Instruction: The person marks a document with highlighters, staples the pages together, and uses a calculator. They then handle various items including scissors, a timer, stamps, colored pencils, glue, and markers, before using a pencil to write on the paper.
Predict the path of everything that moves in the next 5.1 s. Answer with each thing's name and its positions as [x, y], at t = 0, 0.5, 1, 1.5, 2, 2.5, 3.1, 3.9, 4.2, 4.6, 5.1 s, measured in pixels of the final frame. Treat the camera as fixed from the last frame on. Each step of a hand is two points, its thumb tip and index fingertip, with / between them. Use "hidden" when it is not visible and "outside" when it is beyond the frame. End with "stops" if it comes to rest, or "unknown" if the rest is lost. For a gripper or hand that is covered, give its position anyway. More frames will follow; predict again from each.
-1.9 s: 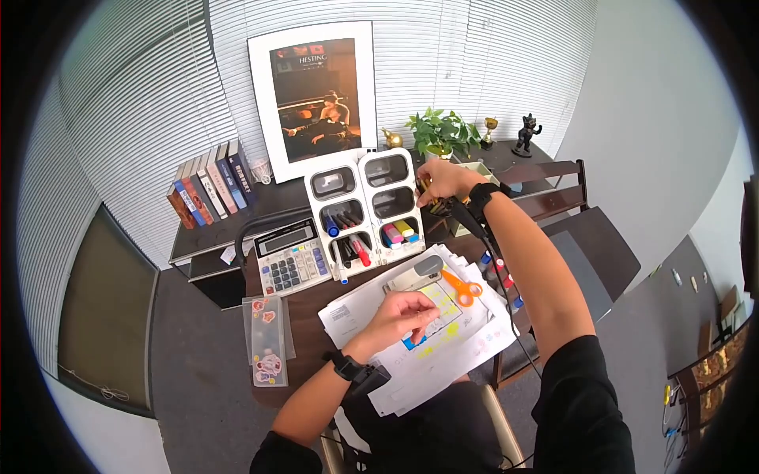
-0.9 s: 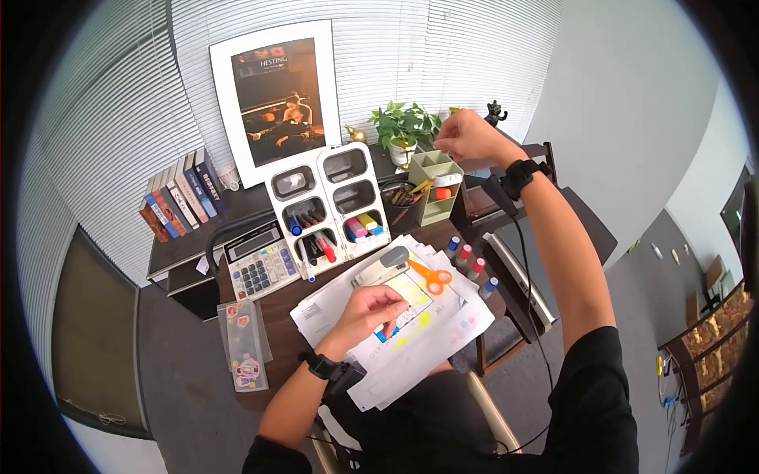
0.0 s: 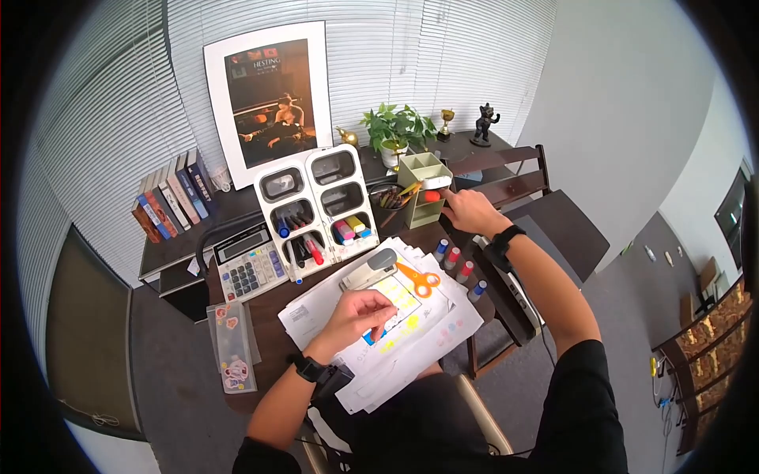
orange translucent glue bottle: [426, 197] [423, 197] [428, 201] [404, 272] [389, 283] [421, 301] [407, 308] [416, 302] [425, 296] [455, 297] [397, 288]
orange glue cap: [433, 197] [430, 197] [441, 205] [427, 294] [390, 314] [387, 295] [372, 302] [381, 294] [385, 296] [372, 287] [350, 278]
left hand: [392, 312]/[393, 315] [392, 312]/[393, 315] [390, 308]/[390, 313] [393, 305]/[408, 306] [390, 312]/[390, 305] [389, 308]/[388, 286] [369, 290]/[371, 300] [379, 293]/[382, 281] [385, 302]/[389, 290] [363, 280]/[371, 282] [343, 271]/[353, 270]
right hand: [445, 210]/[446, 195] [433, 205]/[442, 199] [449, 214]/[447, 202] [451, 303]/[439, 288] [419, 301]/[420, 278] [415, 310]/[411, 297] [398, 317]/[401, 299] [409, 307]/[410, 293] [427, 302]/[421, 291] [471, 294]/[447, 291] [401, 289]/[411, 262]

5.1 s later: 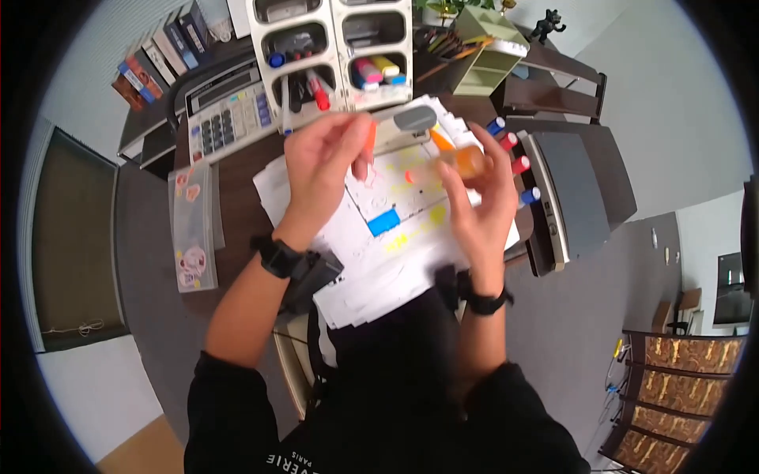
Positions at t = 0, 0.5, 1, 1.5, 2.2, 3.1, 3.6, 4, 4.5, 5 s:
orange translucent glue bottle: [449, 167] [418, 149] [423, 147] [419, 153] [417, 165] [416, 166] [420, 170] [422, 165] [416, 168] [424, 181]
orange glue cap: [369, 134] [360, 129] [347, 139] [352, 134] hidden hidden hidden hidden hidden hidden
left hand: [360, 122]/[374, 125] [351, 119]/[364, 119] [340, 108]/[355, 129] [345, 110]/[359, 130] [340, 110]/[357, 130] [346, 110]/[361, 130] [349, 111]/[362, 132] stops
right hand: [443, 169]/[466, 133] [408, 157]/[421, 128] [410, 140]/[430, 128] [404, 149]/[430, 140] [412, 163]/[430, 153] [420, 161]/[428, 148] [423, 171]/[424, 159] [445, 161]/[443, 159] [442, 158]/[443, 154] [424, 177]/[448, 177]

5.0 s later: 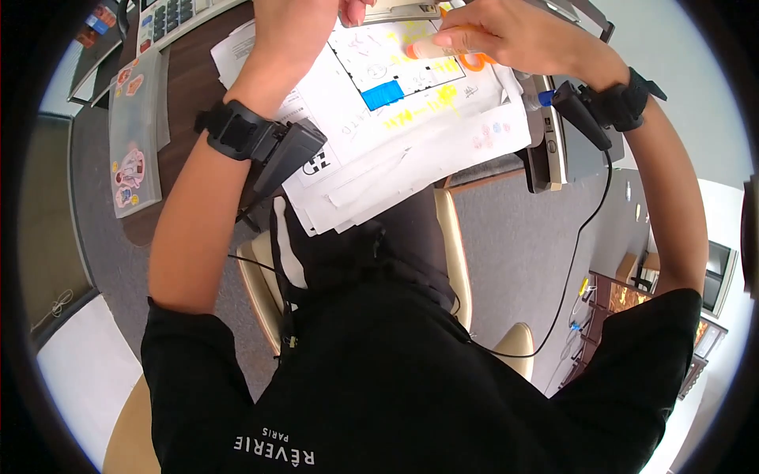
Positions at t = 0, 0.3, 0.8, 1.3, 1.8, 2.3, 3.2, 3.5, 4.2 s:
orange translucent glue bottle: [444, 45] [455, 34] [462, 37] [461, 26] [465, 26] [464, 25] [444, 21] stops
right hand: [449, 37]/[472, 48] [462, 30]/[478, 28] [478, 50]/[473, 33] [474, 41]/[470, 25] [466, 30]/[470, 26] [466, 33]/[471, 39] [464, 23]/[478, 13] [468, 26]/[472, 9] [467, 20]/[472, 7]

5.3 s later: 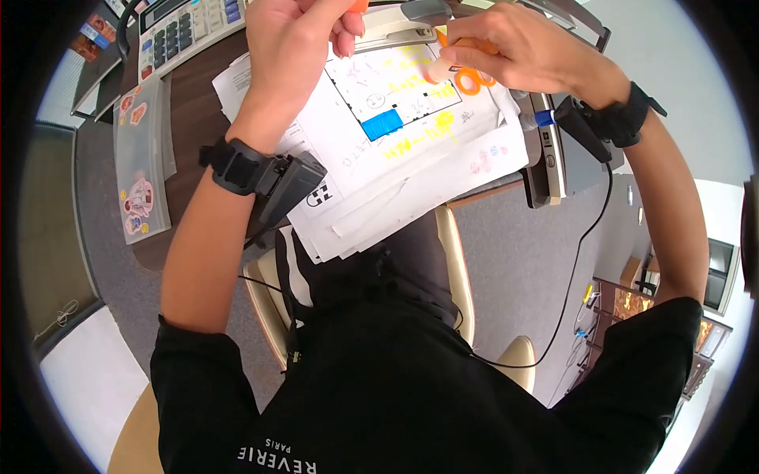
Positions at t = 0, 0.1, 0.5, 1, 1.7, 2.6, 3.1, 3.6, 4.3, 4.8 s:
orange translucent glue bottle: [459, 58] [458, 57] [462, 58] [458, 46] [454, 41] [451, 42] [460, 46] [494, 10] [481, 42] [447, 19]
orange glue cap: [358, 6] [357, 5] [354, 3] [351, 3] [357, 1] [374, 3] [367, 1] [394, 8] [398, 46] [368, 15]
left hand: outside outside outside/[363, 1] outside outside/[362, 1] outside/[374, 5] outside [399, 8]/[404, 3] [427, 59]/[434, 37] [404, 18]/[412, 12]
right hand: [463, 53]/[481, 57] [463, 51]/[476, 56] [459, 53]/[470, 51] [468, 47]/[467, 41] [464, 54]/[472, 47] [471, 46]/[487, 37] [477, 51]/[474, 35] [516, 31]/[511, 12] [514, 61]/[509, 11] outside

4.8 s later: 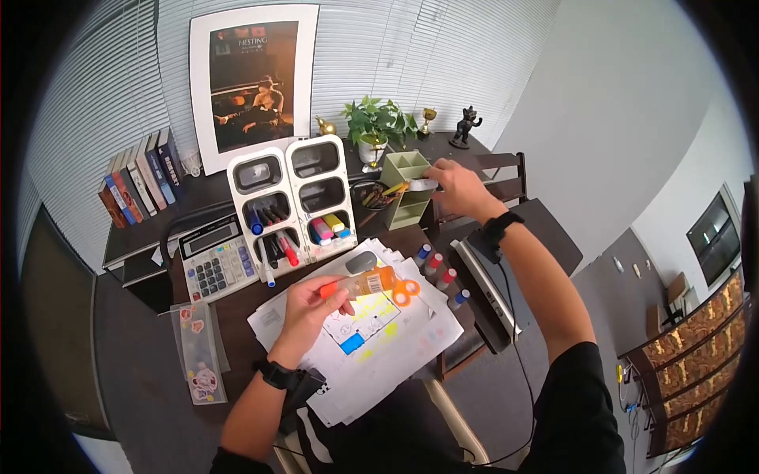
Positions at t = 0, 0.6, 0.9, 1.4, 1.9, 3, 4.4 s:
orange translucent glue bottle: [366, 282] [367, 283] [365, 279] [366, 281] [364, 278] [412, 303] [371, 311]
white digital timer: [422, 184] [428, 167] [425, 171] [423, 172] [425, 184] stops
left hand: [345, 292]/[350, 280] [342, 292]/[349, 279] [339, 289]/[347, 276] [339, 289]/[347, 276] [339, 288]/[345, 273] [348, 286]/[354, 279] [329, 275]/[340, 280]
right hand: [436, 195]/[426, 177] [441, 169]/[440, 159] [436, 174]/[435, 162] [439, 170]/[430, 162] [453, 183]/[449, 163] [423, 299]/[427, 281] [379, 301]/[376, 290]

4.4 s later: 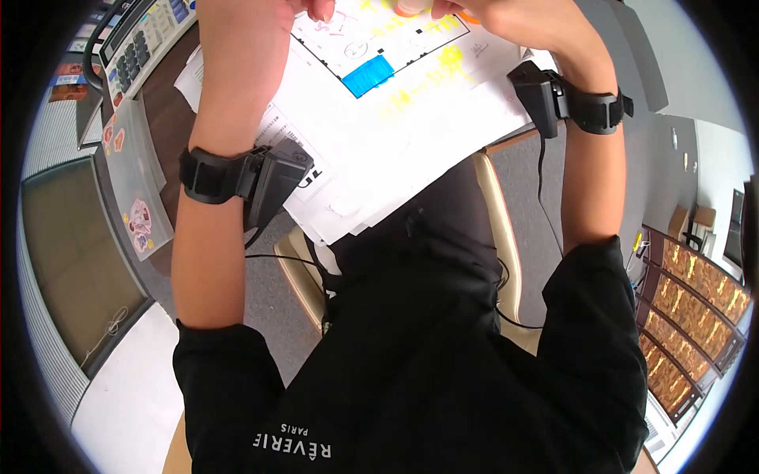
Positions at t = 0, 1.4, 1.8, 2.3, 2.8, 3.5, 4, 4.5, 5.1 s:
orange translucent glue bottle: [415, 5] outside outside [477, 0] outside outside outside [406, 1] [400, 12]
left hand: outside outside outside [400, 15]/outside [389, 16]/outside outside outside outside [413, 4]/outside
right hand: outside outside outside [489, 2]/outside [511, 11]/outside [419, 45]/outside [416, 50]/outside [392, 84]/outside [391, 85]/outside

